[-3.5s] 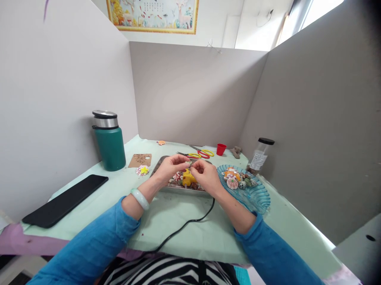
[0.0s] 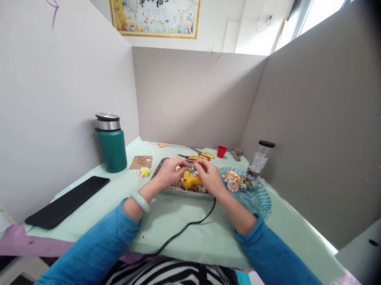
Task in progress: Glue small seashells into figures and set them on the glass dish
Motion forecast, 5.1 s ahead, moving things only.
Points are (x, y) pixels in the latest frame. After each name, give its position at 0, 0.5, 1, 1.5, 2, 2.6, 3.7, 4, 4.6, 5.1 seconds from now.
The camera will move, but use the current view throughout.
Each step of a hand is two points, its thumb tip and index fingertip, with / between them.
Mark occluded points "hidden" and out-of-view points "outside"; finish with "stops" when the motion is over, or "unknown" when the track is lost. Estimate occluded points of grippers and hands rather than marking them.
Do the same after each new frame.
left hand: (190, 168)/(191, 169) (187, 166)/(185, 165) (189, 166)/(187, 166) (188, 164)/(187, 162) (190, 169)/(192, 162) stops
right hand: (197, 164)/(194, 166) (197, 164)/(197, 167) (191, 170)/(191, 163) stops

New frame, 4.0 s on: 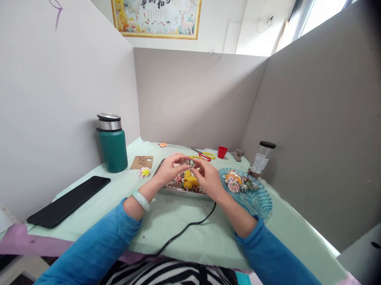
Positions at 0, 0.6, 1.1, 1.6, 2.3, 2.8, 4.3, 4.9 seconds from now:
left hand: (190, 166)/(191, 160) (192, 168)/(193, 161) (191, 168)/(193, 161) (187, 163)/(187, 159) (187, 165)/(187, 161) (190, 167)/(189, 162) (189, 166)/(188, 168) (186, 165)/(185, 166)
right hand: (193, 169)/(192, 161) (194, 169)/(192, 162) (194, 169)/(192, 162) (198, 165)/(194, 164) (196, 168)/(193, 169) (192, 170)/(192, 166) (195, 166)/(193, 171) (195, 167)/(193, 164)

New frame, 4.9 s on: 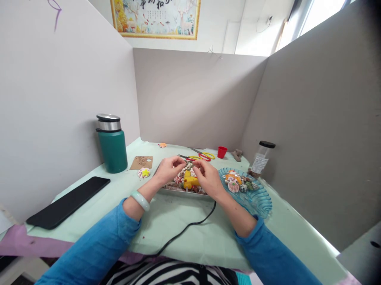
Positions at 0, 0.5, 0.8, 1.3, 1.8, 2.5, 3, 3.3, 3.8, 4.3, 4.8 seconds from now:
right hand: (195, 167)/(193, 164) (189, 172)/(190, 166) (190, 172)/(189, 166) (190, 173)/(188, 167) (195, 165)/(192, 164) (195, 166)/(193, 161) (189, 172)/(188, 166) (192, 169)/(190, 164) (192, 168)/(190, 163) (196, 164)/(193, 162) (190, 171)/(189, 167)

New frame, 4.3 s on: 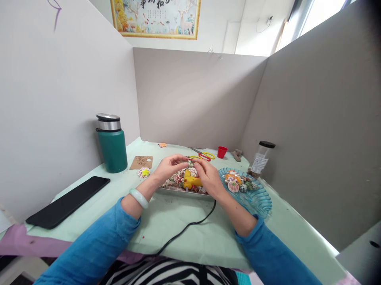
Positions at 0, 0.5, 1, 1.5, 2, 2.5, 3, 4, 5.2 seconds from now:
right hand: (196, 164)/(192, 162) (189, 171)/(189, 167) (193, 167)/(190, 164) (196, 165)/(192, 173) (195, 166)/(191, 170) (193, 166)/(191, 171) (190, 170)/(190, 162) (188, 174)/(189, 166) (191, 173)/(189, 164)

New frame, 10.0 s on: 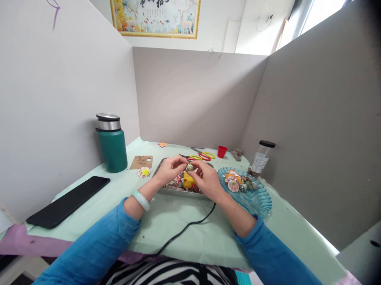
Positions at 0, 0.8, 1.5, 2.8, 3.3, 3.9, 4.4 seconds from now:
left hand: (188, 166)/(188, 165) (192, 170)/(191, 167) (191, 173)/(192, 168) (191, 171)/(189, 167) (189, 168)/(188, 164) (189, 163)/(189, 160) (188, 168)/(188, 164)

